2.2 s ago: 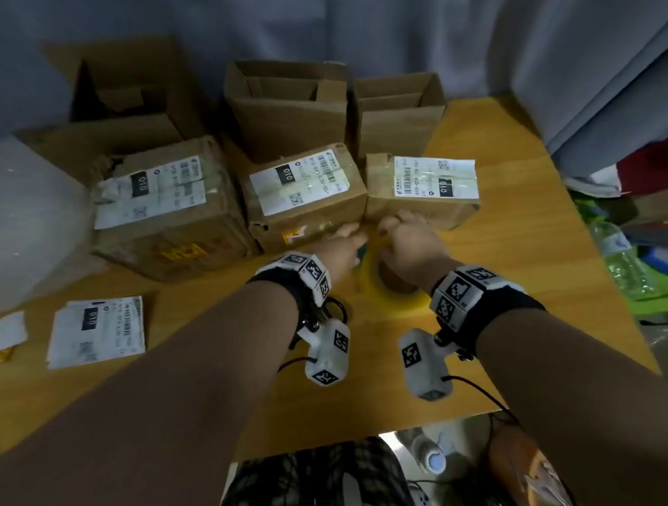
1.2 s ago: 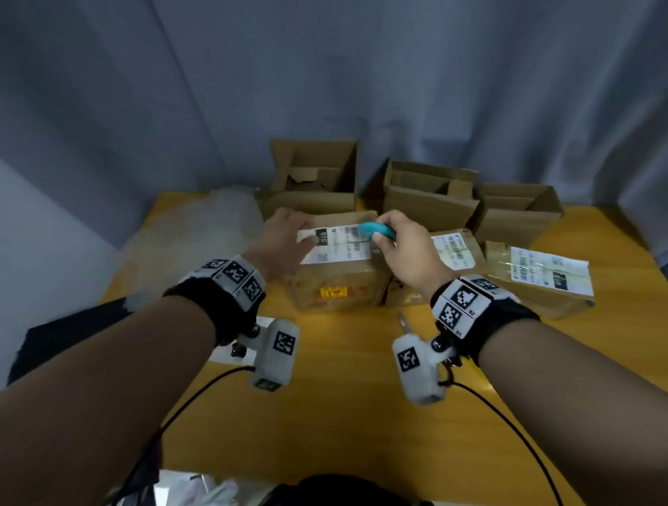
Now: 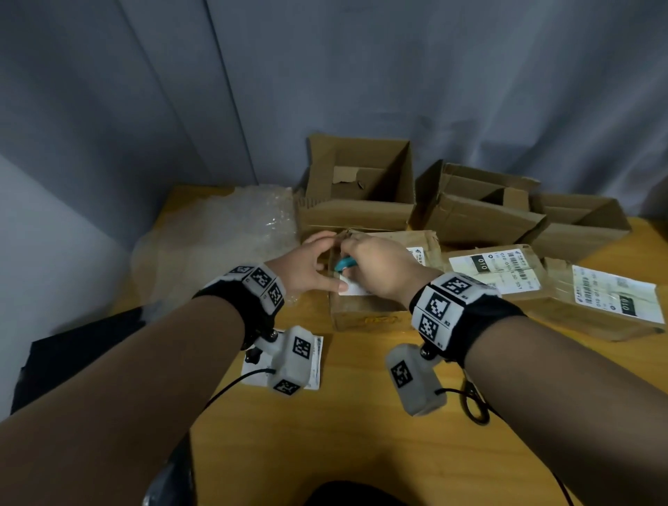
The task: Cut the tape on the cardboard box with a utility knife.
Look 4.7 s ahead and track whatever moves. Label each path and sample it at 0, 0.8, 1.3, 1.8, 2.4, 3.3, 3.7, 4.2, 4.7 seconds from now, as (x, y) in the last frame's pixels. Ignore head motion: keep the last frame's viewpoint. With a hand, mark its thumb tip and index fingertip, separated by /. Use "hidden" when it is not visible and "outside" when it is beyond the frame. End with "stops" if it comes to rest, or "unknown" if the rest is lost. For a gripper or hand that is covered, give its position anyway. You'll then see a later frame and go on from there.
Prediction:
teal utility knife: (347, 265) (363, 265) (382, 265) (402, 264) (422, 268) (478, 243) (459, 246) (464, 265) (472, 284)
left hand: (346, 287)/(341, 239) (349, 286)/(351, 244) (362, 285)/(365, 230) (376, 296)/(368, 233) (413, 313)/(404, 234) stops
right hand: (345, 266)/(339, 251) (364, 268)/(352, 257) (394, 268)/(377, 256) (412, 267)/(390, 255) (432, 269)/(412, 254) (477, 242)/(475, 228) (454, 243)/(452, 240) (455, 262)/(453, 267) (460, 285)/(466, 294)

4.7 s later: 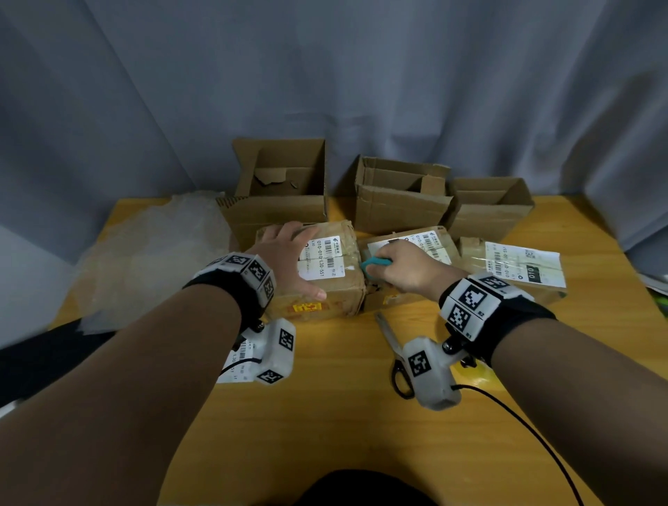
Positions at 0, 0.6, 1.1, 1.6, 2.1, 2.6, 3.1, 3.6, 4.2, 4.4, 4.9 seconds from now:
teal utility knife: (376, 264) (363, 255) (344, 241) (375, 258) (358, 244) (369, 238) (362, 231) (361, 244) (357, 237) (353, 240) (363, 248)
labeled cardboard box with yellow sticker: (315, 270) (303, 285) (317, 293) (321, 291) (306, 281) (309, 264) stops
left hand: (323, 296)/(315, 224) (295, 285)/(268, 244) (273, 309)/(317, 252) (285, 331)/(337, 260) (282, 320)/(323, 246) (328, 283)/(312, 222) (317, 286)/(311, 226) stops
right hand: (365, 266)/(372, 274) (358, 249)/(356, 247) (338, 236)/(339, 239) (373, 256)/(366, 247) (356, 245)/(348, 231) (363, 237)/(358, 231) (358, 230)/(353, 225) (357, 244)/(351, 238) (355, 238)/(347, 235) (355, 241)/(346, 237) (359, 249)/(354, 244)

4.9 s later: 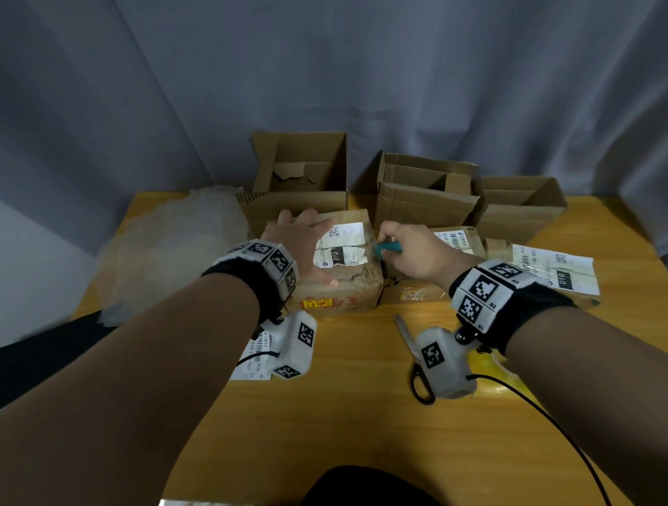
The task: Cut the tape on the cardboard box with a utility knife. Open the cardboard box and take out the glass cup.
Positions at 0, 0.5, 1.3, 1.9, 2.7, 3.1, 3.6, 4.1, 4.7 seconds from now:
teal utility knife: (387, 248) (389, 244) (384, 223) (394, 258) (333, 274) (335, 257) (349, 242) (399, 291) (396, 359)
labeled cardboard box with yellow sticker: (331, 262) (331, 262) (330, 264) (330, 265) (321, 269) (321, 265) (316, 268) (319, 278) (319, 278)
left hand: (336, 282)/(330, 219) (336, 281)/(332, 217) (333, 289)/(332, 221) (336, 284)/(333, 219) (302, 267)/(288, 221) (304, 240)/(300, 222) (277, 216)/(285, 201) (333, 311)/(327, 253) (333, 310)/(328, 254)
right hand: (382, 249)/(377, 244) (384, 244)/(381, 240) (380, 221)/(378, 215) (389, 257)/(389, 254) (333, 274)/(327, 260) (337, 257)/(336, 248) (346, 242)/(349, 235) (395, 286)/(402, 280) (352, 301)/(365, 245)

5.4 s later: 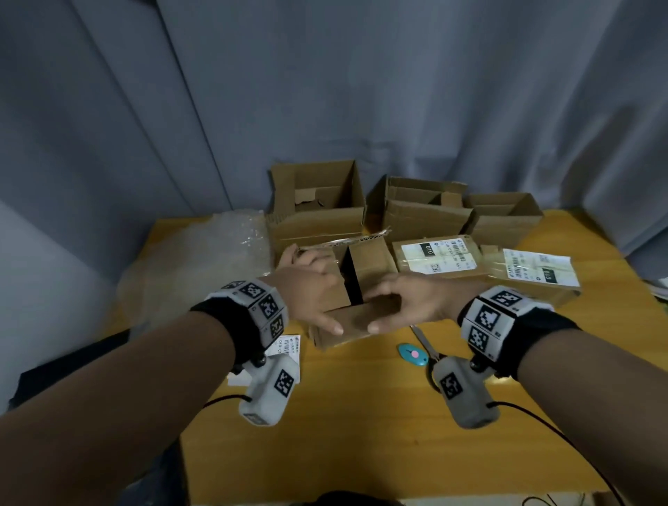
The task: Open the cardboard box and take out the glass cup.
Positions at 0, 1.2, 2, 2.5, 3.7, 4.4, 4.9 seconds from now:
labeled cardboard box with yellow sticker: (350, 287) (367, 286) (403, 288) (394, 284) (402, 278) (395, 278) (395, 276)
amber glass cup: hidden hidden hidden hidden (402, 249) (291, 227) (305, 260)
left hand: (345, 329)/(344, 277) (318, 283)/(318, 249) (373, 330)/(367, 255) (379, 300)/(350, 231) (382, 241)/(372, 236) (273, 240)/(280, 238) unknown
right hand: (369, 325)/(364, 295) (435, 277)/(421, 259) (428, 327)/(421, 267) (431, 335)/(422, 257) (407, 265)/(422, 248) (398, 216)/(401, 182) (425, 246)/(441, 210)

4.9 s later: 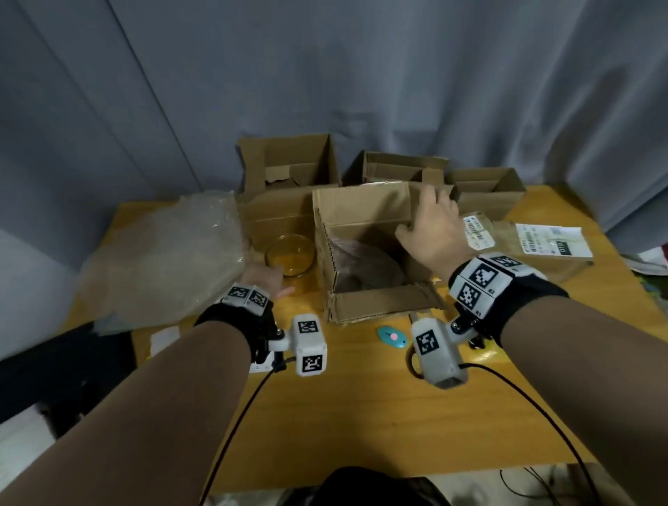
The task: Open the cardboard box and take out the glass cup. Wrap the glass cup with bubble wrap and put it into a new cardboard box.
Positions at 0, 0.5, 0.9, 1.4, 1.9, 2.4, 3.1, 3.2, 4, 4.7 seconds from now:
labeled cardboard box with yellow sticker: (372, 258) (357, 254) (382, 170) (635, 47) (575, 175) (544, 179) (561, 184) stops
amber glass cup: (274, 244) (289, 270) (289, 270) (289, 270) (289, 270) (289, 270) (289, 270) (289, 270) (300, 288) (326, 321)
large plain open cardboard box: (287, 186) (287, 186) (287, 186) (287, 186) (287, 186) (287, 186) (287, 186) (287, 186) (295, 195) (339, 241)
right hand: (402, 226)/(419, 187) (420, 239)/(414, 233) (527, 109)/(523, 109) outside outside (599, 194)/(590, 203) (475, 189)/(466, 197) (433, 194)/(426, 198) (343, 208)/(336, 202) (388, 260)/(388, 262)

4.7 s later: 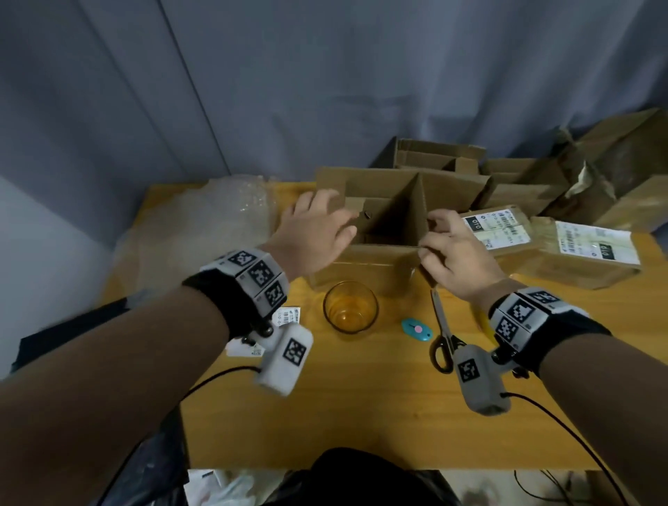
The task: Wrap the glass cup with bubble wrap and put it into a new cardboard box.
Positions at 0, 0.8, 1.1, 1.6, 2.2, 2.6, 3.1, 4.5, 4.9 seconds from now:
amber glass cup: (351, 308) (351, 308) (351, 308) (351, 308) (351, 308) (351, 308) (351, 308) (360, 222) (363, 98)
large plain open cardboard box: (367, 230) (355, 228) (356, 223) (351, 217) (355, 243) stops
clear bubble wrap sheet: (198, 238) (198, 238) (198, 238) (197, 239) (260, 112) (344, 99) (366, 127) (308, 188) (335, 188)
left hand: (354, 226)/(355, 212) (290, 205)/(281, 195) (263, 285)/(255, 250) (222, 241)/(223, 238) (216, 62)/(235, 27) (259, 6)/(260, 9) (307, 94)/(265, 81) (301, 216)/(270, 175) (298, 228)/(287, 203)
right hand: (420, 251)/(419, 253) (375, 199)/(373, 182) (338, 204)/(332, 198) (315, 202)/(309, 194) (290, 92)/(293, 74) (450, 74)/(413, 18) (417, 140)/(387, 119) (367, 177)/(363, 189) (383, 68)/(372, 74)

